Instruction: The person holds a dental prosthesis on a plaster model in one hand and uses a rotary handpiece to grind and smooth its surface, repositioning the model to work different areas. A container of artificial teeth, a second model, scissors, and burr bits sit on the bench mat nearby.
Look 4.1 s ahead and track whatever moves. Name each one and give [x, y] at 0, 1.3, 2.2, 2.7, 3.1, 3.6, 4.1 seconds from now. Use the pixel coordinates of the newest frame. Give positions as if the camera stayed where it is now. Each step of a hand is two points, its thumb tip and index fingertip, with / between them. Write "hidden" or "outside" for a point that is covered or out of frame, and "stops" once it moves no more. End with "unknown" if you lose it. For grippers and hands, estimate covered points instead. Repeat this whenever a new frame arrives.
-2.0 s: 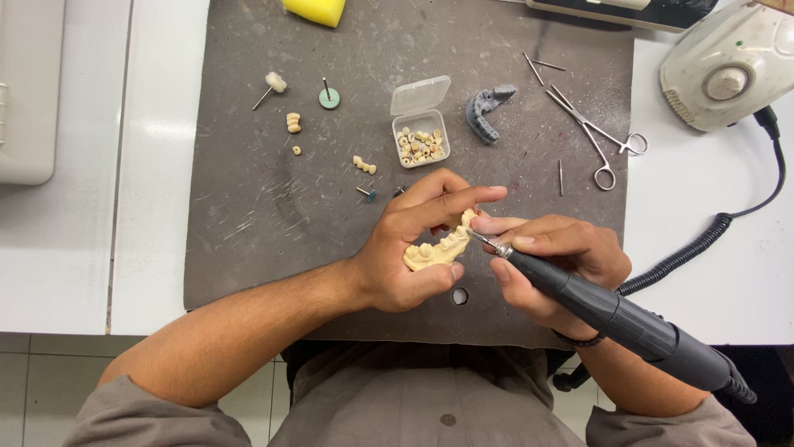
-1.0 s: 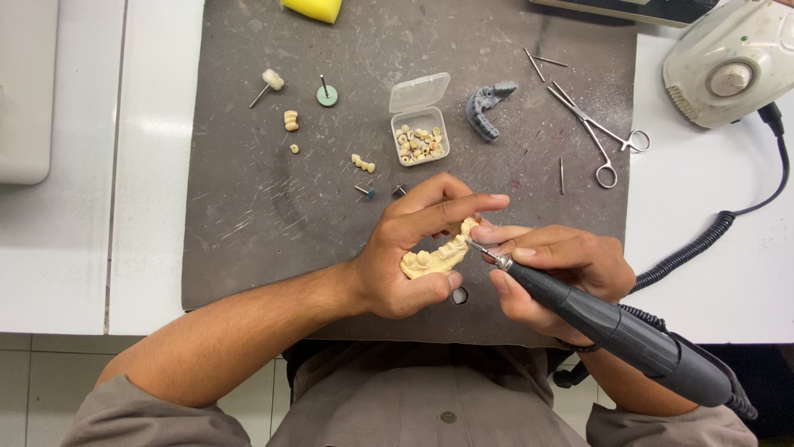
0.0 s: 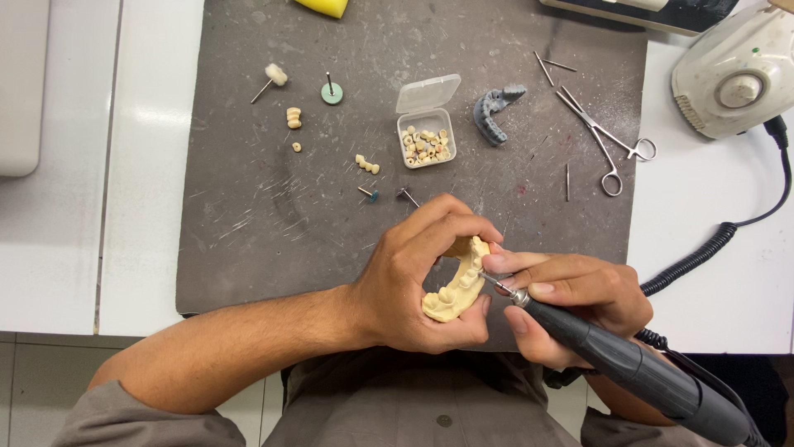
right hand: [512, 307]/[546, 283] [511, 309]/[542, 288] [511, 313]/[542, 288] [511, 313]/[542, 288] [520, 322]/[551, 296] [518, 318]/[552, 295] [516, 315]/[551, 290]

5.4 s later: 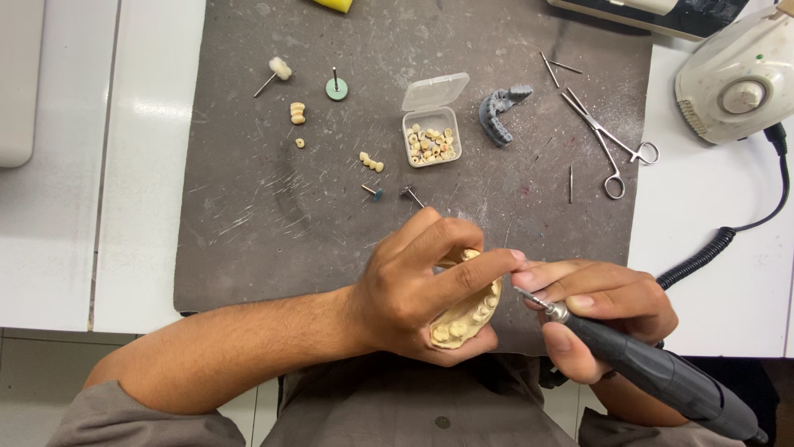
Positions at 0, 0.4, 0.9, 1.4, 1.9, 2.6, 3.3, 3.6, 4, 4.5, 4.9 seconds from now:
dark gray rotary handpiece: [648, 370] [643, 387] [633, 396] [631, 394] [630, 393] [630, 395] [630, 392] [630, 393] [650, 376] [622, 391] [614, 389]
left hand: [489, 317]/[513, 258] [495, 326]/[512, 253] [503, 324]/[508, 257] [500, 321]/[504, 261] [504, 325]/[504, 262] [507, 323]/[505, 261] [505, 321]/[503, 259] [501, 324]/[501, 259] [490, 318]/[498, 261] [498, 312]/[500, 249] [498, 309]/[501, 248]
right hand: [551, 323]/[584, 297] [537, 337]/[571, 312] [528, 346]/[564, 321] [528, 341]/[561, 321] [525, 341]/[561, 319] [524, 344]/[559, 323] [526, 340]/[557, 318] [524, 346]/[557, 322] [562, 323]/[597, 294] [522, 337]/[557, 315] [518, 331]/[557, 310]

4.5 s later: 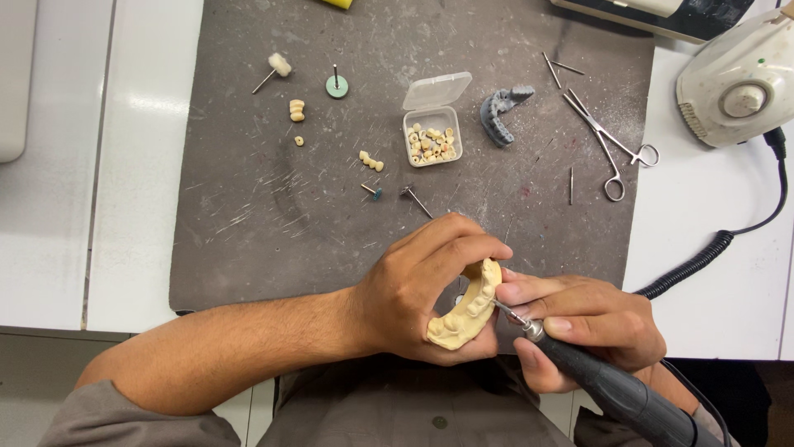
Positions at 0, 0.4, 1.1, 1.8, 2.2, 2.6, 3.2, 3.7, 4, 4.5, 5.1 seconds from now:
yellow plaster dental model: [471, 310] [470, 305] [469, 305] [469, 303] [469, 303] [470, 306] [475, 306] [476, 329] [476, 322] [473, 315] [472, 315]
left hand: [497, 314]/[500, 251] [497, 311]/[500, 249] [501, 314]/[499, 250] [498, 313]/[499, 249] [499, 313]/[500, 249] [501, 317]/[499, 252] [497, 309]/[499, 250] [499, 331]/[499, 270] [503, 325]/[497, 263] [512, 322]/[496, 258] [513, 320]/[498, 261]
right hand: [520, 339]/[555, 317] [516, 333]/[555, 313] [513, 330]/[551, 310] [512, 328]/[553, 309] [512, 327]/[552, 308] [514, 332]/[550, 311] [522, 337]/[557, 312] [526, 365]/[564, 335] [521, 355]/[559, 332] [519, 340]/[557, 319] [519, 338]/[553, 319]

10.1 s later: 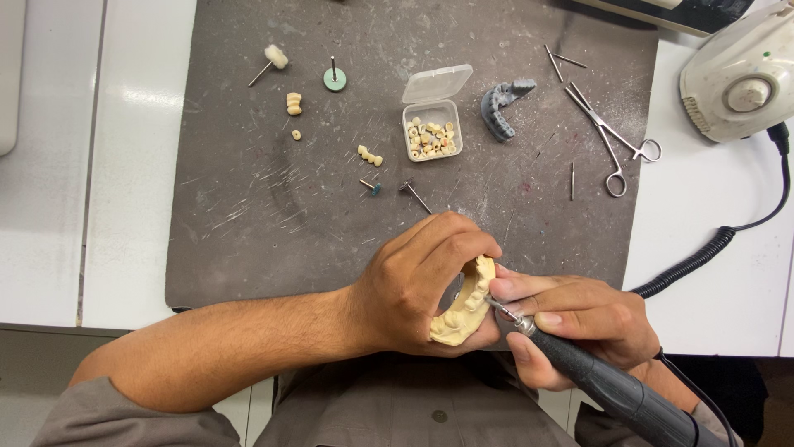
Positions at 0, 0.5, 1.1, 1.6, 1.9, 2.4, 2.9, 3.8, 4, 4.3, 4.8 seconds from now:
yellow plaster dental model: [470, 307] [470, 306] [471, 308] [471, 309] [472, 310] [472, 310] [472, 308] [471, 309] [473, 308] [480, 308] [484, 322]
dark gray rotary handpiece: [615, 386] [617, 387] [616, 387] [616, 386] [615, 387] [615, 386] [616, 388] [616, 389] [618, 390] [625, 387] [636, 389]
left hand: [507, 310]/[492, 251] [513, 317]/[492, 252] [511, 314]/[494, 254] [509, 314]/[494, 255] [508, 313]/[493, 254] [510, 315]/[494, 255] [510, 320]/[492, 255] [509, 316]/[492, 254] [509, 318]/[495, 255] [500, 323]/[497, 242] [504, 345]/[494, 257]
right hand: [513, 330]/[552, 308] [514, 332]/[554, 310] [516, 333]/[552, 310] [516, 334]/[552, 312] [516, 335]/[552, 313] [515, 331]/[552, 310] [517, 335]/[551, 315] [516, 333]/[552, 314] [518, 339]/[554, 317] [527, 340]/[563, 313] [533, 351]/[568, 323]

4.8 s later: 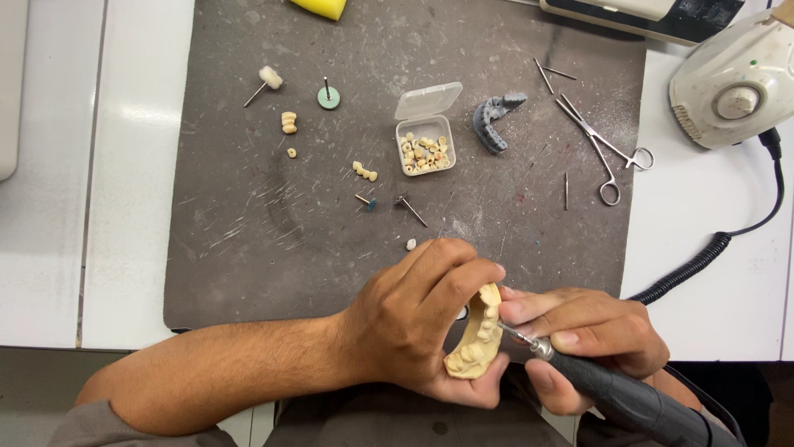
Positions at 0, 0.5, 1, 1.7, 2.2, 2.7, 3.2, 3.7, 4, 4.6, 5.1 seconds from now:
yellow plaster dental model: [481, 335] [477, 310] [475, 311] [474, 311] [474, 311] [473, 311] [474, 311] [474, 312] [474, 313] [478, 310] [476, 348]
dark gray rotary handpiece: [635, 400] [632, 381] [630, 385] [630, 385] [628, 383] [627, 386] [627, 386] [630, 383] [628, 386] [635, 387] [648, 387]
left hand: [502, 357]/[489, 270] [499, 328]/[484, 255] [498, 328]/[484, 254] [498, 329]/[485, 257] [498, 326]/[483, 254] [496, 327]/[483, 255] [499, 327]/[483, 256] [497, 325]/[483, 258] [499, 327]/[483, 256] [501, 321]/[487, 251] [504, 357]/[483, 287]
right hand: [532, 362]/[566, 334] [526, 328]/[559, 303] [525, 333]/[557, 307] [524, 331]/[557, 306] [524, 332]/[556, 306] [524, 333]/[556, 308] [525, 336]/[555, 308] [524, 331]/[557, 306] [523, 334]/[556, 309] [533, 335]/[565, 308] [566, 358]/[601, 324]

